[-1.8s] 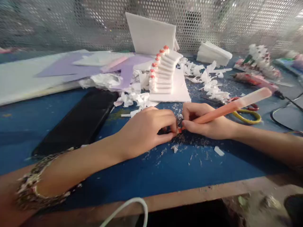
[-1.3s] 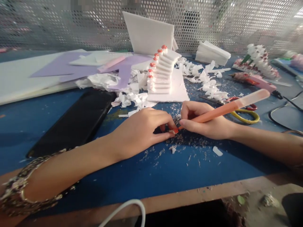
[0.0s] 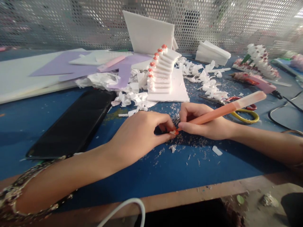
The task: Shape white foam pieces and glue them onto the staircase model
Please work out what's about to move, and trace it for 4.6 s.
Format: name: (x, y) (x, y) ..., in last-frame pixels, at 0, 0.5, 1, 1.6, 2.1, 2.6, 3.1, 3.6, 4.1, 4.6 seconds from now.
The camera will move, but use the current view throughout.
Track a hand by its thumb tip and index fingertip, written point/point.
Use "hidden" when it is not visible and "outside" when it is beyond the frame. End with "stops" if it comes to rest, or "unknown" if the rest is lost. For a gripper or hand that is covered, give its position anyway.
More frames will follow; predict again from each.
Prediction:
orange marker pen: (222, 112) (221, 111) (221, 110) (225, 108) (225, 106) (225, 107) (226, 109) (225, 108) (223, 104) (222, 108)
small white piece with orange tip: (175, 132) (176, 133) (177, 128) (177, 127) (177, 127) (178, 125) (177, 123) (176, 124) (175, 121) (174, 122)
left hand: (175, 136)/(172, 135) (175, 136)/(172, 136) (175, 129)/(174, 130) (174, 128)/(172, 130) (173, 126)/(176, 122) (177, 128)/(173, 125) (176, 126)/(173, 125) (176, 126)/(173, 125) (175, 124)/(173, 120) (175, 124)/(172, 121)
right hand: (180, 128)/(187, 126) (180, 128)/(188, 127) (180, 126)/(188, 125) (181, 121)/(190, 122) (183, 121)/(192, 121) (182, 123)/(189, 122) (181, 118)/(188, 119) (181, 120)/(188, 120) (179, 116)/(188, 118) (179, 119)/(187, 120)

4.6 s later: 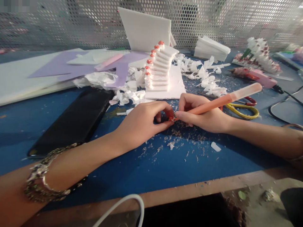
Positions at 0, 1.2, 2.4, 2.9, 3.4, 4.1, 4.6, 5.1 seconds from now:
orange marker pen: (218, 103) (220, 103) (208, 96) stops
small white piece with orange tip: (172, 119) (173, 117) (171, 117) (170, 109) (158, 94) (158, 85) stops
pink hot glue gun: (256, 76) (256, 76) (256, 76) (256, 76) (239, 70) (198, 56) stops
left hand: (173, 122)/(170, 118) (173, 121)/(174, 113) (174, 120)/(175, 118) (173, 114)/(174, 109) (158, 95)/(162, 90) (153, 88)/(155, 82) stops
right hand: (177, 116)/(185, 116) (179, 113)/(187, 114) (223, 78)/(215, 75) (278, 57)/(280, 63) unknown

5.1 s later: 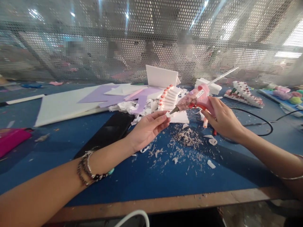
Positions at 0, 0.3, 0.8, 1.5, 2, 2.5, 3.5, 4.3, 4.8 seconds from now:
small white piece with orange tip: (169, 115) (168, 114) (165, 113) (179, 80) (178, 88) hidden hidden hidden hidden
pink hot glue gun: (195, 98) (195, 98) (222, 93) (225, 104) stops
left hand: (165, 117)/(168, 114) (165, 115)/(166, 113) (164, 113)/(165, 111) (180, 81)/(178, 81) (179, 90)/(179, 90) (178, 91)/(179, 92) (178, 91)/(179, 94) stops
right hand: (203, 112)/(204, 103) (202, 113)/(205, 104) (224, 102)/(232, 104) (208, 91)/(201, 90) (183, 89)/(178, 90) (179, 89)/(176, 92) stops

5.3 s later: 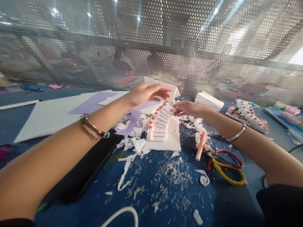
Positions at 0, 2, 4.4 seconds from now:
left hand: (162, 86)/(172, 92) (149, 154)/(155, 152) (141, 149)/(146, 140)
right hand: (176, 107)/(172, 111) (252, 134)/(250, 131) (192, 111)/(192, 108)

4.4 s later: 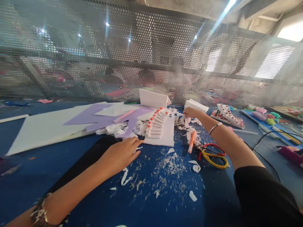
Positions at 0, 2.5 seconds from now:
right hand: (182, 116)/(182, 113) (194, 103)/(196, 101)

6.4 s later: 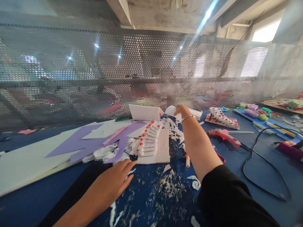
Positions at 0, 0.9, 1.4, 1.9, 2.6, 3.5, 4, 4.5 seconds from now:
white tissue sheet: (171, 112) (164, 141) (159, 178) (164, 189) (178, 221) outside (163, 219) (164, 198)
left hand: (130, 173)/(137, 162) (164, 161)/(163, 149) (174, 218)/(176, 185) (177, 219)/(175, 197) (130, 220)/(135, 224) outside outside (143, 204)/(129, 223)
right hand: (174, 110)/(176, 109) (169, 138)/(173, 139) (168, 220)/(178, 191) outside/(179, 207) (209, 182)/(199, 149) outside outside (184, 191)/(180, 182)

